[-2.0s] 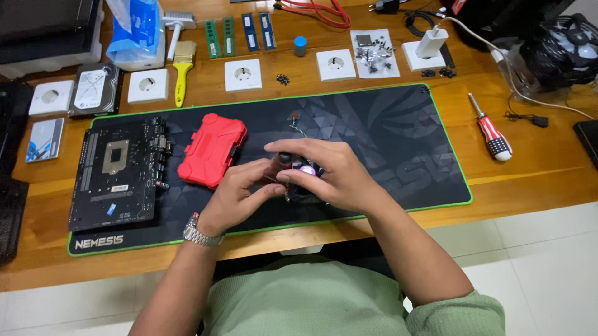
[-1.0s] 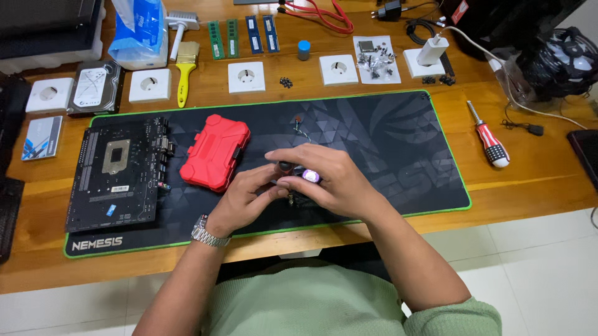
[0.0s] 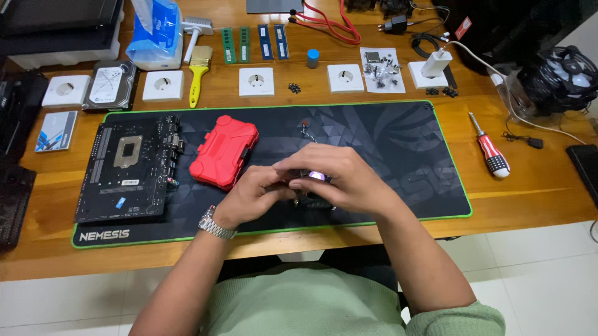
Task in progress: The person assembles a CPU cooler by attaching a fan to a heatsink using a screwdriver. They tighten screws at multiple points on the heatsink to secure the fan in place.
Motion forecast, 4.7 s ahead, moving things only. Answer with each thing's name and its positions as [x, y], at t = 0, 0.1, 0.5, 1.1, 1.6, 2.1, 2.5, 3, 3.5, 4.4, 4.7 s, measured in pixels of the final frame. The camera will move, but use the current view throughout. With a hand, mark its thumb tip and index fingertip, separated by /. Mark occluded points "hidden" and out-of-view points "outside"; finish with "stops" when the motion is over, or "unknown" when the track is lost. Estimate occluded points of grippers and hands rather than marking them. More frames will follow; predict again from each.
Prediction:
small red screwdriver with black cap: [292, 176] [294, 174] [296, 152] [290, 123] [290, 121] [295, 120] [297, 136] [293, 135] [294, 138] [297, 131] [293, 168]
left hand: [299, 191]/[300, 188] [290, 191]/[289, 193] [300, 182]/[292, 178] [290, 148]/[292, 150] [294, 145]/[293, 149] [296, 141]/[296, 148] [289, 153]/[298, 155] [297, 145]/[295, 148] [301, 155]/[298, 146] [288, 146]/[296, 137] [292, 187]/[296, 179]
right hand: [290, 181]/[276, 170] [285, 181]/[279, 171] [278, 164]/[287, 147] [288, 124]/[285, 112] [291, 116]/[287, 111] [293, 110]/[279, 102] [292, 125]/[281, 120] [289, 135]/[291, 128] [296, 128]/[312, 131] [293, 131]/[306, 125] [291, 174]/[304, 165]

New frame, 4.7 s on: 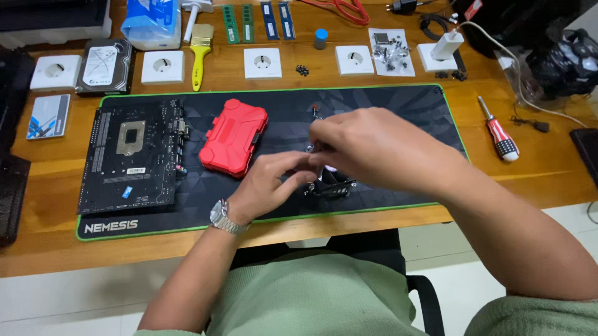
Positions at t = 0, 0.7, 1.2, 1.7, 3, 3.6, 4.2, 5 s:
small red screwdriver with black cap: [316, 154] [314, 159] [317, 164] [317, 169] [316, 162] [381, 141] [389, 141] [387, 149]
CPU cooler with black fan and heatsink: [331, 174] [331, 174] [331, 174] [331, 174] [332, 188] [340, 182] stops
left hand: [313, 174]/[316, 165] [312, 177]/[316, 171] [312, 179]/[318, 176] [308, 180]/[314, 178] [326, 174]/[322, 167] [376, 158]/[377, 157] [381, 159]/[386, 157] [374, 158]/[374, 159]
right hand: [316, 160]/[329, 150] [320, 164]/[324, 159] [329, 168]/[329, 162] [313, 157]/[340, 165] [323, 178]/[329, 164] [388, 138]/[403, 136] [391, 141]/[407, 141] [382, 136]/[401, 135]

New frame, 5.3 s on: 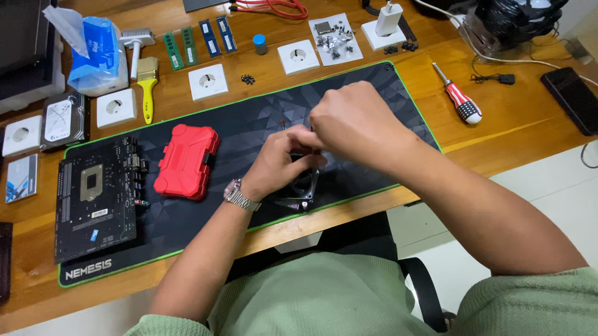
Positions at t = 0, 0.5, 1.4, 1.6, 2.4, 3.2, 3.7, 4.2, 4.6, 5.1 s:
small red screwdriver with black cap: [317, 145] [315, 144] [317, 147] [316, 143] [320, 141] [317, 137] [303, 179] [296, 184] [299, 190] [302, 191]
left hand: [326, 159]/[327, 147] [323, 159]/[319, 154] [320, 157]/[322, 152] [317, 155]/[320, 152] [324, 159]/[323, 156] [320, 155]/[322, 148] [302, 198]/[308, 196] [300, 198]/[301, 198] [304, 200]/[304, 201] [301, 203]/[304, 204]
right hand: [303, 132]/[335, 131] [327, 139]/[322, 135] [329, 142]/[314, 140] [324, 134]/[326, 131] [327, 148]/[306, 142] [317, 143]/[317, 134] [306, 190]/[311, 179] [300, 192]/[304, 182] [310, 196]/[309, 187] [289, 189]/[320, 183]

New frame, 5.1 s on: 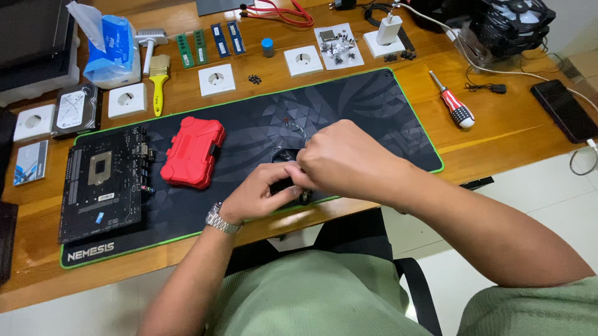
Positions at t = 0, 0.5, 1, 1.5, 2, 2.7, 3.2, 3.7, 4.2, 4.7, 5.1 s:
right hand: [293, 172]/[322, 169] [315, 175]/[313, 167] [294, 171]/[326, 169] [312, 181]/[313, 163] [309, 177]/[310, 172] [300, 177]/[314, 167] [312, 165]/[309, 173] [303, 169]/[309, 164] [316, 176]/[315, 165] [309, 174]/[313, 167] [299, 165]/[313, 152]

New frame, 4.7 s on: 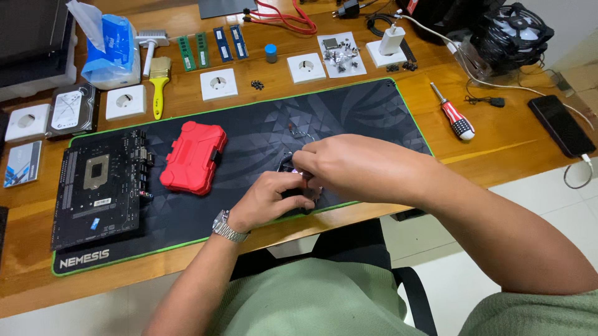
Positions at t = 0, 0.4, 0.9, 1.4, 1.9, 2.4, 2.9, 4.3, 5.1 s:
right hand: [315, 185]/[319, 177] [306, 176]/[319, 162] [309, 178]/[323, 165] [303, 177]/[327, 170] [308, 177]/[323, 170] [313, 185]/[318, 174] [317, 180]/[319, 176] [314, 170]/[324, 168] [314, 171]/[322, 166]

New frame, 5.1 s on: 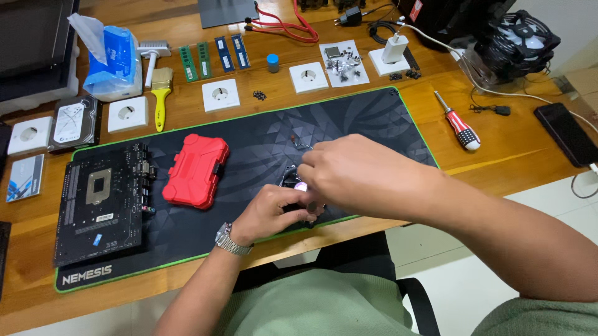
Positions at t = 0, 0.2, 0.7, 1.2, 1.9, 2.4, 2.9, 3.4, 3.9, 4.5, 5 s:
right hand: [318, 189]/[326, 184] [322, 183]/[321, 193] [304, 185]/[334, 184] [324, 182]/[329, 184] [326, 185]/[331, 189] [310, 187]/[338, 183] [323, 194]/[329, 183] [309, 195]/[325, 185] [316, 189]/[333, 181] [338, 184]/[330, 186] [312, 190]/[328, 178]

